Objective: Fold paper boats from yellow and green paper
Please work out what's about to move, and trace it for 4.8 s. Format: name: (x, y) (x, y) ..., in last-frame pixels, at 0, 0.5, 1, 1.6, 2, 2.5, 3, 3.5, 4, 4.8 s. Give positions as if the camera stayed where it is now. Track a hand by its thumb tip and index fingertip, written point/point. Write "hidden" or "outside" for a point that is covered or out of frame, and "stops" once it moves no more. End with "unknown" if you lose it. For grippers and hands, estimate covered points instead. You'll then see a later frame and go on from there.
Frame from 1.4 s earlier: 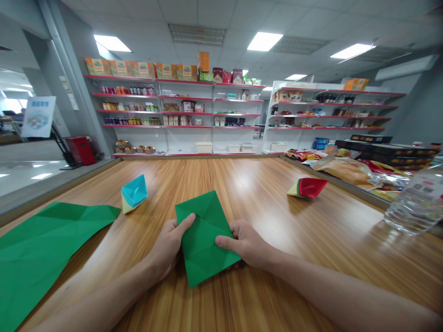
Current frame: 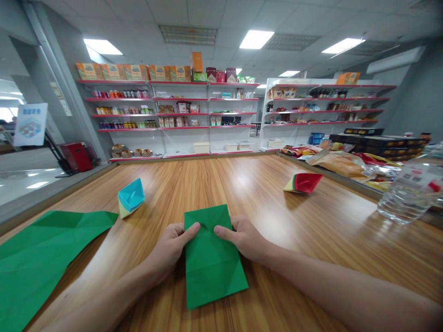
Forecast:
folded green paper: (213, 255) (217, 229) (212, 247) (206, 213) (202, 231) (214, 263) (216, 265) (211, 237) (210, 228) (213, 209)
left hand: (202, 226)/(211, 237) (208, 235)/(209, 264) (204, 233)/(214, 242) (202, 227)/(205, 235) (192, 219)/(198, 217) (195, 219)/(197, 220) (194, 220)/(190, 223) (197, 223)/(203, 224) (204, 232)/(209, 222) (206, 232)/(206, 241)
right hand: (217, 228)/(212, 236) (226, 212)/(221, 220) (216, 231)/(213, 235) (217, 226)/(219, 240) (213, 239)/(222, 256) (215, 239)/(211, 239) (216, 240)/(213, 244) (217, 231)/(211, 231) (218, 229)/(215, 238) (220, 220)/(225, 230)

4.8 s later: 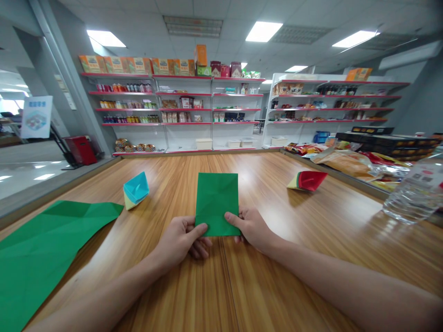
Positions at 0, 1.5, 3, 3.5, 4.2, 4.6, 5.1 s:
folded green paper: (217, 204) (211, 237) (213, 222) (214, 226) (214, 248) (214, 243) (211, 238)
left hand: (210, 225)/(209, 234) (192, 210)/(197, 224) (207, 222)/(214, 224) (208, 225)/(215, 228) (200, 213)/(206, 220) (200, 215)/(207, 217) (199, 214)/(206, 220)
right hand: (224, 214)/(228, 224) (222, 236)/(221, 249) (226, 219)/(229, 189) (225, 219)/(219, 213) (220, 234)/(213, 228) (221, 230)/(214, 224) (221, 236)/(206, 216)

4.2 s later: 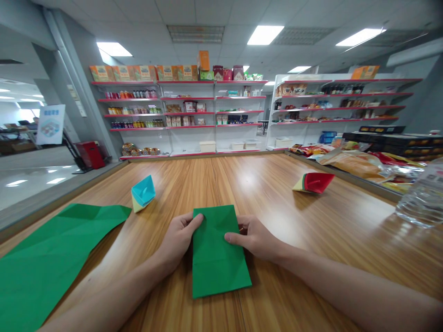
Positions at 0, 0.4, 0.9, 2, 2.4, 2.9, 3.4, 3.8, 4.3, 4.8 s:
folded green paper: (219, 251) (218, 246) (215, 240) (215, 231) (216, 228) (213, 214) (207, 246) (209, 236) (210, 228) (210, 235)
left hand: (204, 216)/(210, 223) (204, 218)/(211, 219) (203, 217)/(210, 223) (209, 225)/(214, 218) (204, 215)/(211, 215) (205, 215)/(211, 223) (206, 218)/(216, 227) (208, 222)/(210, 212) (209, 223)/(214, 217) (212, 229)/(215, 223)
right hand: (225, 236)/(217, 230) (226, 233)/(219, 226) (226, 238)/(211, 219) (223, 224)/(226, 236) (223, 224)/(225, 237) (222, 228)/(222, 234) (234, 229)/(214, 223) (232, 239)/(209, 232) (232, 243)/(210, 245) (233, 241)/(217, 245)

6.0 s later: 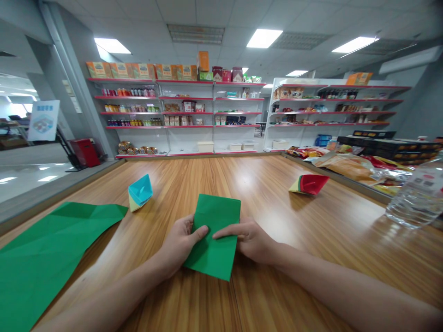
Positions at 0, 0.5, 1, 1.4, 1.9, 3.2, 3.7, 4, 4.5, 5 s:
folded green paper: (215, 235) (220, 209) (217, 206) (218, 219) (216, 225) (223, 222) (225, 217) (219, 220) (214, 216) (207, 234)
left hand: (212, 227)/(215, 216) (218, 236)/(219, 228) (207, 218)/(212, 220) (215, 225)/(211, 254) (215, 226)/(206, 265) (217, 230)/(212, 210) (222, 239)/(223, 216) (222, 239)/(227, 222) (217, 232)/(223, 224) unknown
right hand: (224, 239)/(214, 235) (225, 226)/(224, 224) (228, 213)/(230, 222) (228, 215)/(228, 203) (229, 207)/(228, 228) (234, 206)/(240, 237) (222, 223)/(219, 232) (220, 227)/(221, 229) (224, 221)/(221, 224) (230, 225)/(221, 215)

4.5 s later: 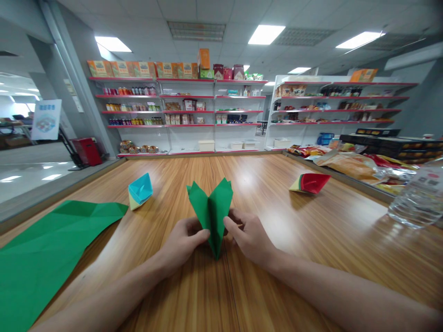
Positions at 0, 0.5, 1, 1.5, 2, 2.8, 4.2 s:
folded green paper: (213, 214) (206, 232) (210, 248) (209, 271) (209, 257) (213, 236) (207, 248)
right hand: (223, 219)/(219, 222) (228, 223)/(220, 213) (228, 228)/(223, 231) (226, 239)/(216, 245) (223, 238)/(213, 238) (218, 267)/(214, 243) (223, 227)/(224, 229)

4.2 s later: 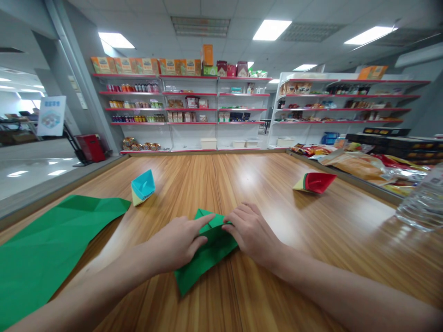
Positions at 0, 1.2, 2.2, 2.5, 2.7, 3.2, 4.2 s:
folded green paper: (210, 245) (208, 231) (213, 252) (216, 251) (213, 257) (217, 257) (217, 256)
left hand: (206, 237)/(216, 221) (205, 230)/(213, 221) (212, 246)/(217, 235) (211, 257)/(219, 233) (209, 269)/(220, 240) (209, 273)/(220, 234) (205, 256)/(221, 241)
right hand: (226, 225)/(227, 228) (226, 238)/(213, 222) (219, 251)/(209, 227) (224, 238)/(214, 223) (226, 255)/(211, 248) (227, 237)/(218, 229) (229, 269)/(214, 275)

